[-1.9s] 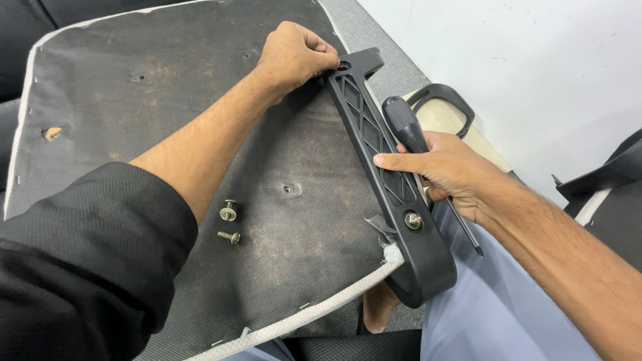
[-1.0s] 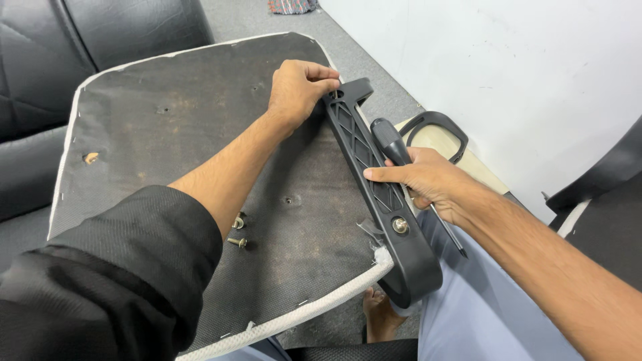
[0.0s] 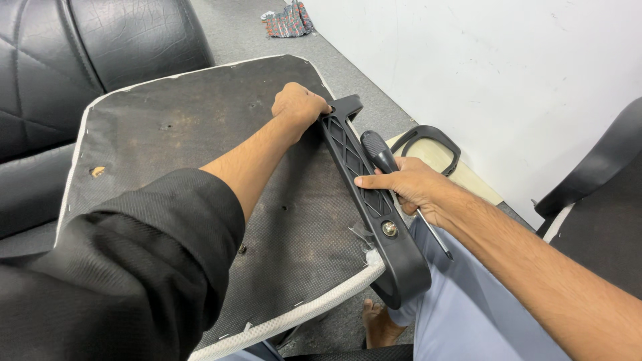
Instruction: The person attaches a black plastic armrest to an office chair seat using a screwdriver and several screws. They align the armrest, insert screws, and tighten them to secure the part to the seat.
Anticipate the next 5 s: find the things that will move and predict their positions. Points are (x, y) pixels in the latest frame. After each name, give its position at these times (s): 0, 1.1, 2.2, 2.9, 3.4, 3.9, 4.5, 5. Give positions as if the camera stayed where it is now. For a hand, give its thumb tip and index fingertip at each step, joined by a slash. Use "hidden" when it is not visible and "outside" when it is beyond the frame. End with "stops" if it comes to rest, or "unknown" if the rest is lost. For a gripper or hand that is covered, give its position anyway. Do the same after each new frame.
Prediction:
black-handled screwdriver: (395, 178) (395, 181) (389, 185) (430, 129) (416, 141) (390, 140) (407, 135) (421, 156)
black plastic armrest: (369, 194) (365, 188) (361, 196) stops
metal screw with washer: (330, 109) (324, 127) stops
left hand: (327, 110)/(321, 110) (373, 234)/(364, 229) (373, 238)/(371, 246) (374, 236)/(372, 243) (372, 235)/(370, 241) (371, 235)/(365, 243) stops
right hand: (361, 184)/(372, 184) (359, 179)/(373, 185) (349, 177)/(365, 186) (419, 119)/(414, 106) (401, 149)/(398, 115) (378, 172)/(381, 149) (389, 165)/(409, 140) (411, 195)/(391, 160)

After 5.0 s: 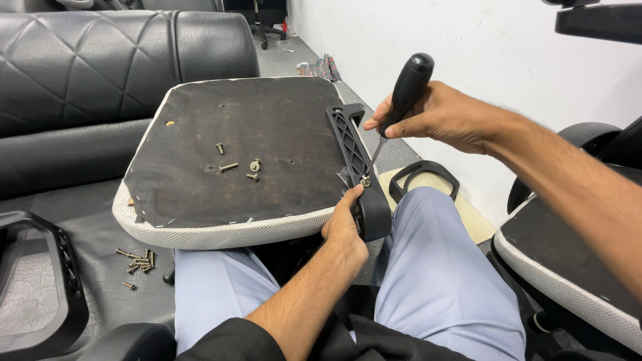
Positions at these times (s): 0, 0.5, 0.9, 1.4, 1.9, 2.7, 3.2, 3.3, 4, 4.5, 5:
black-handled screwdriver: (395, 113) (387, 108) (415, 106) (378, 163) (377, 164) (401, 186) stops
left hand: (362, 188)/(360, 201) (362, 188)/(360, 203) (364, 188)/(363, 201) (365, 189)/(362, 205) (364, 188)/(361, 205) (364, 190)/(363, 203) (363, 198)/(359, 204) (370, 180)/(366, 176) (379, 180)/(361, 182) (371, 180)/(372, 171) (374, 181)/(377, 175)
right hand: (387, 136)/(378, 119) (379, 124)/(372, 103) (393, 119)/(391, 115) (370, 185)/(372, 178) (370, 187)/(372, 178) (375, 168)/(380, 179) (374, 167)/(377, 178) (374, 168)/(377, 179) (375, 170)/(382, 178) stops

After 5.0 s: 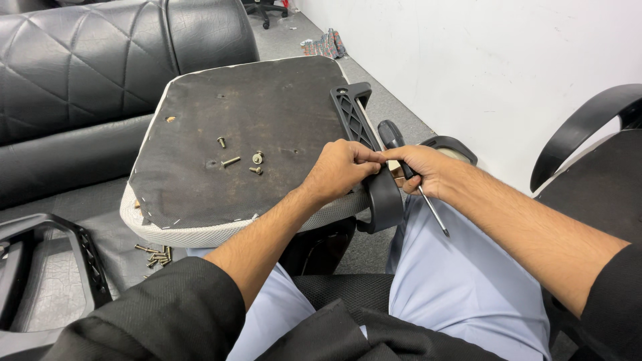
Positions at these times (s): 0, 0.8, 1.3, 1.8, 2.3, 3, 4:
left hand: (377, 168)/(380, 161) (376, 166)/(371, 163) (376, 166)/(370, 164) (379, 165)/(375, 162) (378, 168)/(374, 159) (376, 167)/(379, 160) (379, 170)/(369, 167)

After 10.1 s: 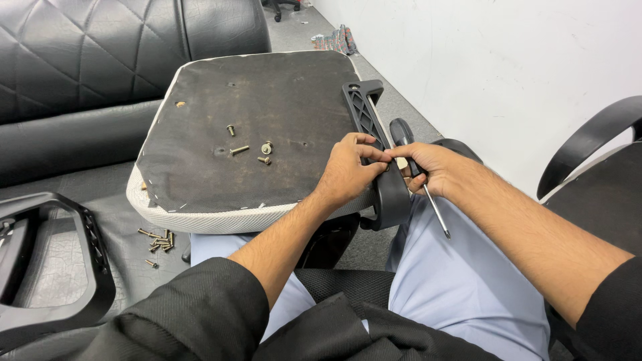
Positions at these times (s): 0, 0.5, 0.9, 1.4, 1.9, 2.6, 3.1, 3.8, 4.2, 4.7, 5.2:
black-handled screwdriver: (413, 166) (414, 167) (414, 166) (413, 165) (413, 166) (413, 168) (413, 168) (437, 134) (434, 68) (427, 80) (422, 83)
left hand: (384, 167)/(383, 161) (387, 166)/(384, 160) (387, 167)/(382, 160) (388, 168)/(381, 159) (385, 166)/(377, 160) (386, 169)/(384, 163) (386, 166)/(385, 164) (386, 170)/(383, 157) (396, 175)/(383, 159) (394, 171)/(382, 162) (387, 165)/(383, 163)
right hand: (386, 153)/(396, 160) (387, 152)/(397, 159) (387, 151)/(396, 158) (386, 151)/(396, 157) (387, 150)/(396, 157) (386, 153)/(395, 160) (386, 153)/(396, 161) (429, 112)/(424, 117) (428, 67)/(444, 38) (423, 79)/(439, 53) (415, 86)/(429, 57)

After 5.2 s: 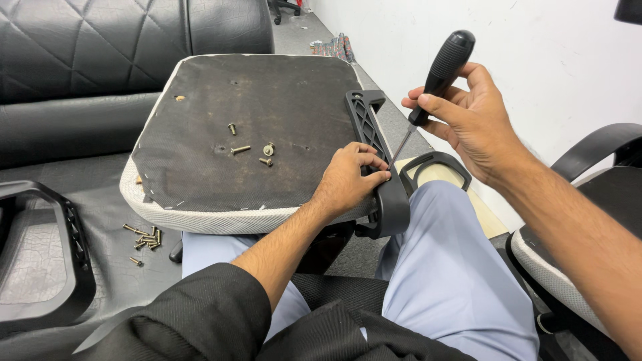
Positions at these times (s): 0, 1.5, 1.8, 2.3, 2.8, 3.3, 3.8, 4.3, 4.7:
black-handled screwdriver: (430, 97) (408, 102) (405, 101) (415, 103) (415, 101) (415, 105) (408, 109) stops
right hand: (424, 100)/(438, 73) (397, 125)/(403, 113) (402, 122)/(396, 102) (403, 120)/(400, 105) (400, 118)/(398, 103) (399, 122)/(402, 108) (393, 127)/(397, 117) (401, 125)/(398, 112) (401, 126)/(393, 107)

